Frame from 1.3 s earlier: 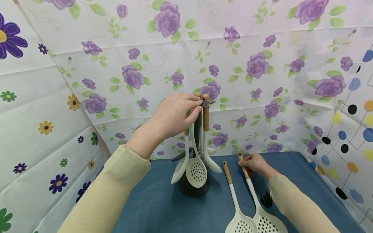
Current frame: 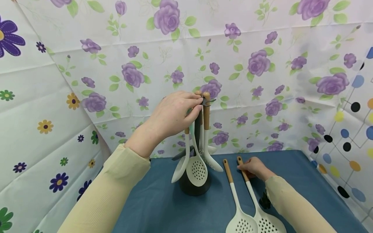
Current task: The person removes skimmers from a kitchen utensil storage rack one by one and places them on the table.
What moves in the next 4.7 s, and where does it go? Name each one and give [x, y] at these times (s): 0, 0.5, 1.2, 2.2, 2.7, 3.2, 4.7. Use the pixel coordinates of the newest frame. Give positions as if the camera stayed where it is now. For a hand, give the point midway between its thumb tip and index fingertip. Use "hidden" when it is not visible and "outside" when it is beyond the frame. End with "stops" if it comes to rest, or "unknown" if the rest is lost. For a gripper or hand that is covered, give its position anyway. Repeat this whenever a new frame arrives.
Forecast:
right hand: [237, 168] [237, 167] [237, 168] [237, 168] [238, 167] [240, 161] [233, 160]

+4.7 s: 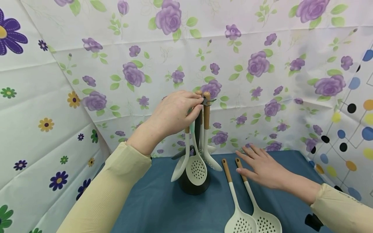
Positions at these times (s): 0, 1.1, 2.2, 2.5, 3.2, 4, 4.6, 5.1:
large white skimmer with wooden handle: [195, 153] [195, 153] [195, 153] [195, 153] [195, 153] [204, 153] [206, 156] [206, 158]
right hand: [233, 160] [223, 154] [219, 130] [216, 125] [206, 119] [203, 117] stops

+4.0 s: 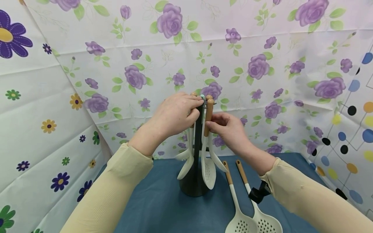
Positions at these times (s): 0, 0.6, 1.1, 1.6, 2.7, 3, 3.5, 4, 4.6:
large white skimmer with wooden handle: [204, 153] [206, 156] [206, 158] [207, 158] [210, 158] [212, 157] [220, 159] [227, 159] [233, 159]
right hand: [203, 119] [204, 119] [204, 118] [204, 118] [210, 116] [212, 116] [219, 116] [225, 117] [230, 118]

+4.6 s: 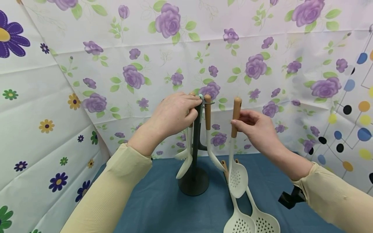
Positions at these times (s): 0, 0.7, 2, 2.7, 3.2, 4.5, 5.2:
large white skimmer with wooden handle: [231, 157] [240, 157] [265, 157] [276, 160] [281, 164] [284, 183] [283, 188]
right hand: [228, 117] [234, 118] [260, 115] [270, 118] [272, 121] [266, 135] [262, 143]

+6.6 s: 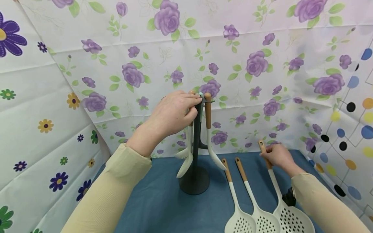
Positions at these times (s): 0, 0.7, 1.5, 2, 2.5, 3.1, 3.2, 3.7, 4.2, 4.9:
large white skimmer with wooden handle: [279, 197] [276, 199] [273, 199] [272, 199] [272, 199] [272, 199] [272, 199] [272, 199] [272, 200] [273, 202]
right hand: [258, 154] [256, 160] [254, 165] [253, 166] [254, 167] [254, 169] [253, 169] [253, 169] [252, 170] [246, 155]

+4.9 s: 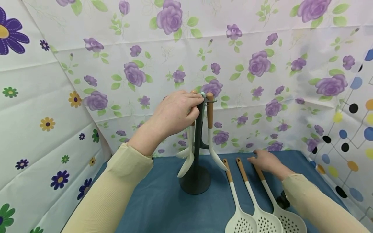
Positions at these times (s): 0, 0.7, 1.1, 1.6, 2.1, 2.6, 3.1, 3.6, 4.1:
right hand: [247, 155] [246, 149] [244, 148] [237, 149] [228, 148] unknown

